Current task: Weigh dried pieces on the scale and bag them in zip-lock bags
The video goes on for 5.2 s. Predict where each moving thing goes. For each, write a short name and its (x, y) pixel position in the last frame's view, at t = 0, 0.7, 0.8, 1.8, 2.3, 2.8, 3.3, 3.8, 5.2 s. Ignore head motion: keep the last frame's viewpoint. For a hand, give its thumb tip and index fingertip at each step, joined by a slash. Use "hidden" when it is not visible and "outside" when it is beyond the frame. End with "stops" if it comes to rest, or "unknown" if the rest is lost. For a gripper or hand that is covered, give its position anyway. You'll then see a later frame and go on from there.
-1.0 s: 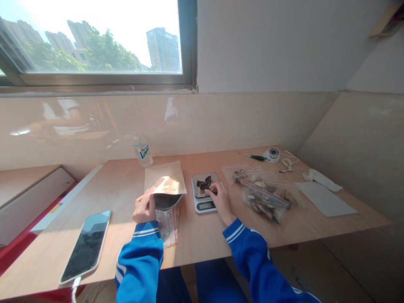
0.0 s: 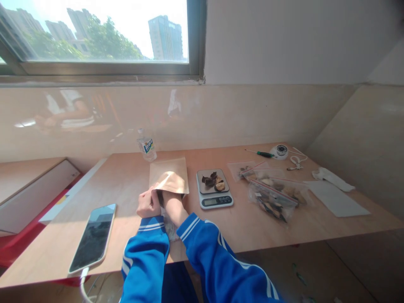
right hand: (159, 187)/(154, 187) (209, 191)/(204, 186) (211, 189)/(206, 188) (145, 187)/(148, 177) unknown

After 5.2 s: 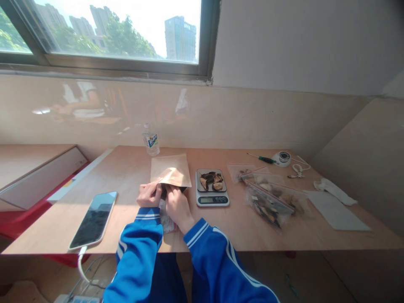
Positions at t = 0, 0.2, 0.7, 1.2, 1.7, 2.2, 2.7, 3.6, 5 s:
brown kraft paper pouch: (170, 172) (170, 172) (170, 174) (170, 174) (170, 173) (170, 174) (165, 165) stops
clear zip-lock bag with red seal: (168, 215) (168, 215) (168, 215) (168, 215) (168, 215) (168, 215) (168, 215) (164, 211) (183, 197)
small dark dried piece: hidden hidden (177, 196) (209, 184) (210, 184) (210, 184) (210, 184) (210, 184) hidden
left hand: (159, 185)/(161, 181) (159, 184)/(162, 184) (159, 183)/(161, 181) (159, 184)/(161, 182) (160, 183)/(161, 181) (159, 183)/(161, 181) (148, 180)/(146, 176) (176, 203)/(171, 208) (174, 194)/(176, 199)
right hand: (168, 197)/(164, 188) (166, 197)/(163, 192) (180, 200)/(175, 194) (211, 188)/(207, 187) (229, 185)/(225, 186) (229, 185)/(225, 187) (229, 185)/(226, 187) (223, 193)/(220, 197) (212, 181)/(215, 174)

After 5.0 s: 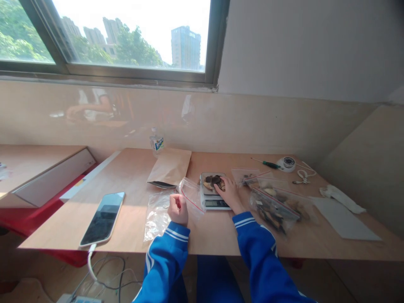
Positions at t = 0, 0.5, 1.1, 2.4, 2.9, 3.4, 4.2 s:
clear zip-lock bag with red seal: (190, 198) (188, 199) (182, 200) hidden hidden (182, 201) hidden
curled tan dried piece: (220, 186) (225, 181) (185, 190) hidden hidden hidden hidden
bunch of dark dried pieces: (214, 181) (214, 181) (214, 181) (211, 181) (217, 178) (192, 187) hidden
right hand: (217, 185)/(219, 178) (224, 176)/(221, 175) (185, 179)/(183, 191) (206, 183)/(207, 172) (215, 177)/(217, 180) (190, 187)/(191, 184) (207, 169)/(200, 165)

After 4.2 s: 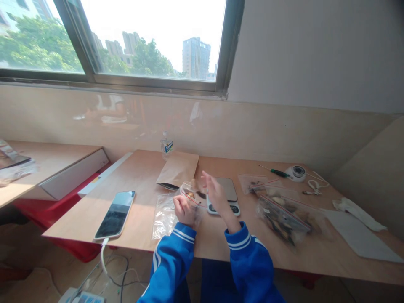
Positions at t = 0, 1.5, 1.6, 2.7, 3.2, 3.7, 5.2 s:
clear zip-lock bag with red seal: hidden (213, 208) (212, 207) (219, 212) (219, 212) (222, 211) (221, 215)
bunch of dark dried pieces: hidden (211, 209) (210, 208) (217, 213) (218, 213) (220, 212) (220, 215)
right hand: (215, 173)/(209, 169) (229, 199)/(229, 191) (223, 204)/(227, 193) (242, 205)/(234, 206) (240, 205)/(238, 205) (241, 205)/(239, 204) (235, 205)/(236, 198)

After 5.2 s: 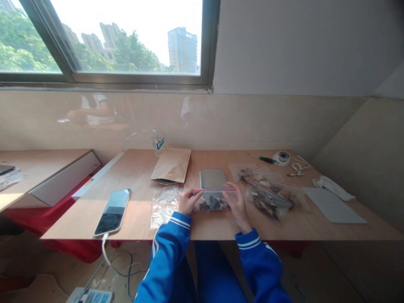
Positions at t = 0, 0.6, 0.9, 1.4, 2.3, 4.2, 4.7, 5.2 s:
clear zip-lock bag with red seal: (212, 201) (210, 201) (210, 202) (211, 205) (261, 203) (254, 200) stops
bunch of dark dried pieces: (212, 202) (209, 204) (211, 204) (211, 207) (257, 205) (253, 200) stops
left hand: (204, 192)/(202, 193) (204, 194)/(204, 195) (203, 193)/(203, 193) (200, 190)/(204, 191) (194, 185)/(198, 193) (166, 180)/(167, 178) (169, 182)/(171, 181) (169, 181)/(171, 181)
right hand: (225, 191)/(226, 185) (209, 191)/(207, 196) (213, 191)/(213, 194) (222, 193)/(217, 197) (255, 207)/(251, 198) (172, 188)/(165, 186) unknown

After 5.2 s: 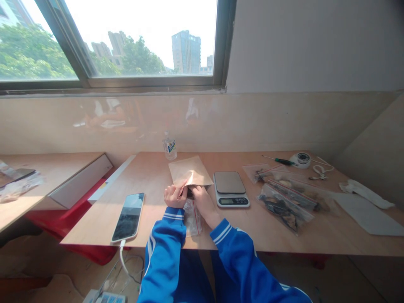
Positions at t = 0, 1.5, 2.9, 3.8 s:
brown dried pieces: hidden hidden (192, 194) (237, 185)

